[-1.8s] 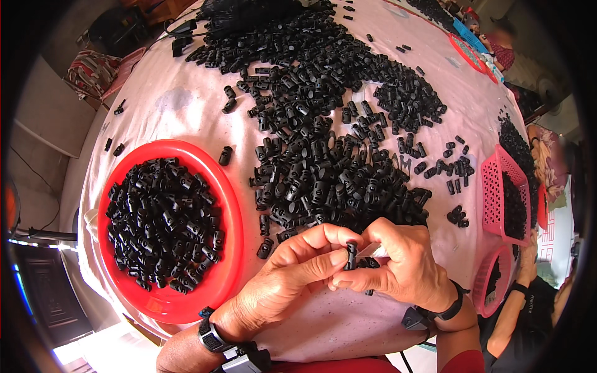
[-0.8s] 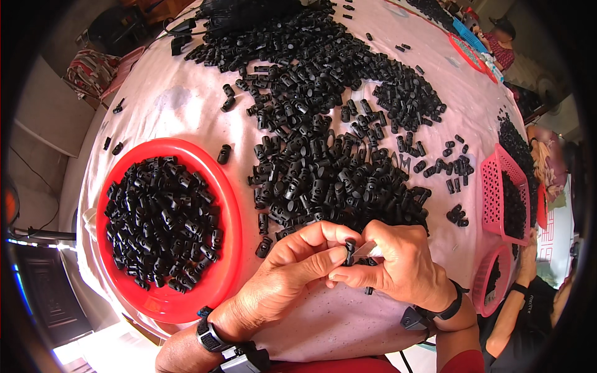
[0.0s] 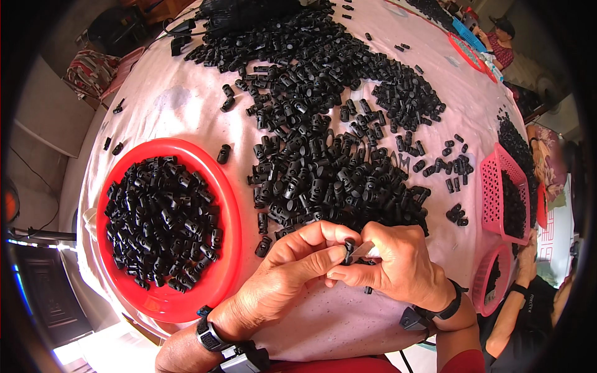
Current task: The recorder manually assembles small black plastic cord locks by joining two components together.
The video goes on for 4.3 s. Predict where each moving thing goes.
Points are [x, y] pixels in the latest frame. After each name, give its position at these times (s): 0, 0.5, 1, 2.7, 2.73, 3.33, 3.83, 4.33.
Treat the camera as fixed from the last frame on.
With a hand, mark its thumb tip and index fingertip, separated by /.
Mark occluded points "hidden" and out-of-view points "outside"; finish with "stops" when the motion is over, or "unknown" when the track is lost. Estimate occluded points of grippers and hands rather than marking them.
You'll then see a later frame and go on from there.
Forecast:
right hand: [331, 278]/[370, 257] [330, 274]/[370, 256] [330, 274]/[361, 258] [331, 275]/[358, 260] [331, 275]/[358, 260] [337, 276]/[371, 255] [337, 280]/[377, 252] [335, 282]/[378, 250]

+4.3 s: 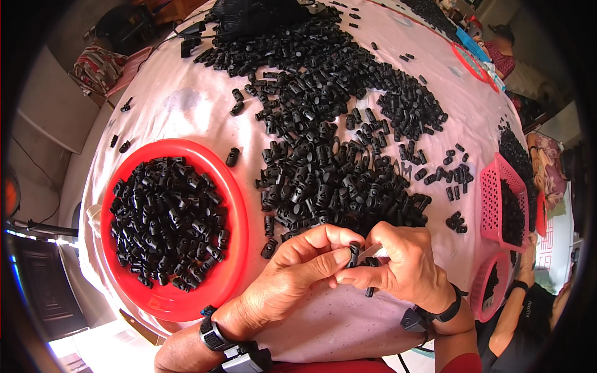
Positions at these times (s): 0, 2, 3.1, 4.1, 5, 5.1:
small metal blade tool: [371, 251] [379, 268] [380, 266] [376, 266] [394, 258] [397, 255]
left hand: [345, 251]/[360, 241] [345, 248]/[358, 240] [342, 250]/[352, 244] [339, 246]/[353, 241] stops
right hand: [339, 283]/[380, 254] [342, 273]/[369, 263] [347, 267]/[365, 261] [344, 275]/[362, 260] [358, 258]/[363, 246] [361, 256]/[364, 244]

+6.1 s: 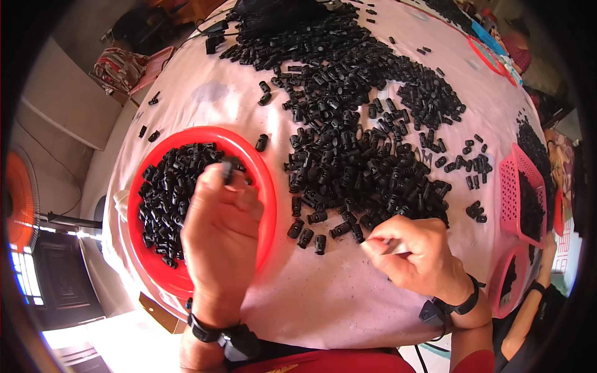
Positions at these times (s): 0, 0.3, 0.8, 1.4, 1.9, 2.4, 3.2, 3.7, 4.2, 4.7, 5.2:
small metal blade tool: [392, 245] [382, 232] [407, 218] [415, 221] [409, 232] [409, 238] [417, 232] [417, 229] [418, 231] stops
left hand: [211, 175]/[222, 164] [165, 190]/[185, 178] [381, 262]/[386, 240] [372, 230]/[378, 220] [366, 218]/[381, 214] [366, 222]/[378, 216] [360, 216]/[370, 214] [370, 223]/[375, 221] [373, 238]/[370, 211] [373, 241]/[372, 220] [373, 240]/[368, 223]
right hand: [369, 247]/[376, 239] [375, 238]/[383, 226] [395, 223]/[406, 214] [390, 220]/[396, 215] [378, 243]/[392, 227] [372, 246]/[390, 226] [388, 237]/[384, 217] [388, 232]/[385, 218] [388, 238]/[385, 213] [390, 235]/[388, 214] [393, 234]/[388, 216]

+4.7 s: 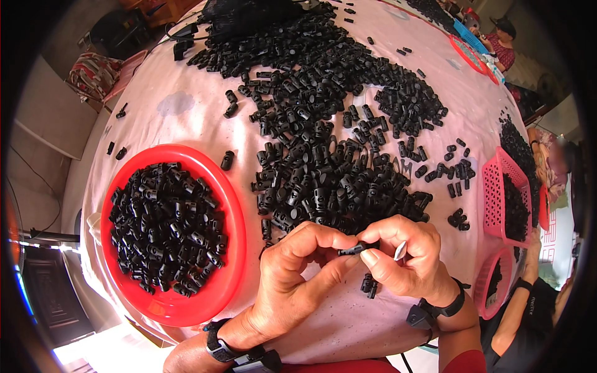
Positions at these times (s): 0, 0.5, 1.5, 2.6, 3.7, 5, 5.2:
black plastic cord lock: [357, 248] [358, 250] [353, 254] [356, 259] [357, 261] [359, 252] [361, 253]
small metal blade tool: [400, 251] [401, 252] [397, 265] [374, 254] [371, 258] [398, 263] [397, 261]
left hand: [349, 263]/[348, 243] [350, 263]/[343, 246] [345, 256]/[353, 234] [349, 261]/[365, 238] [350, 262]/[366, 243] [341, 249]/[354, 238] [341, 251]/[353, 237]
right hand: [368, 257]/[364, 236] [370, 256]/[365, 238] [351, 281]/[375, 249] [341, 284]/[381, 257] [339, 286]/[371, 256] [355, 265]/[366, 241] [354, 266]/[365, 241]

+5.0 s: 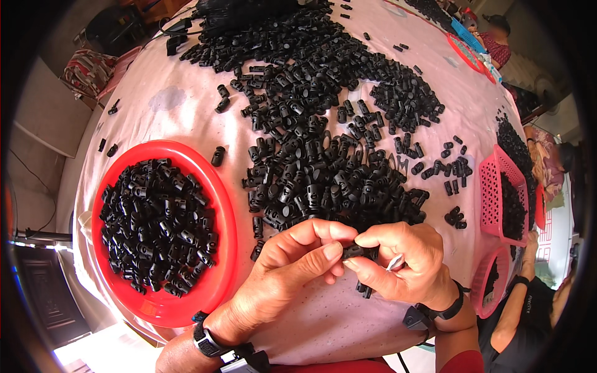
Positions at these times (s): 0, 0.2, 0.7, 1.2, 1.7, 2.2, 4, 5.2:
small metal blade tool: [395, 262] [394, 261] [393, 264] [377, 257] [369, 251] [366, 251] [360, 256] [359, 257]
left hand: [335, 248]/[349, 236] [336, 250]/[348, 235] [342, 250]/[360, 242] [338, 247]/[355, 240] stops
right hand: [350, 264]/[362, 240] [350, 265]/[361, 239] [351, 269]/[354, 237] [336, 281]/[365, 246] [334, 280]/[368, 250] [333, 278]/[369, 250] [332, 276]/[362, 255] [330, 277]/[362, 257]

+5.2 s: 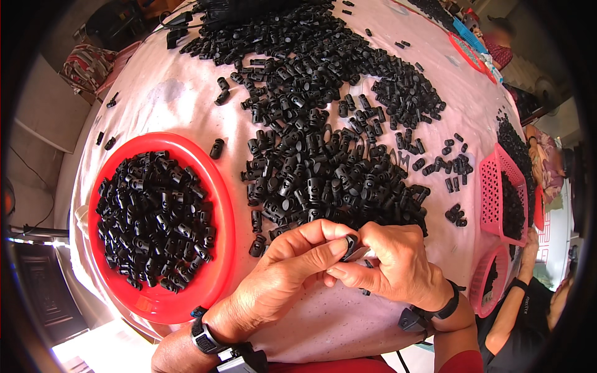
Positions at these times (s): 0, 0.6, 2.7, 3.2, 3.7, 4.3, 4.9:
small metal blade tool: [360, 253] [360, 253] hidden [365, 258] [365, 258] [374, 255] [371, 249]

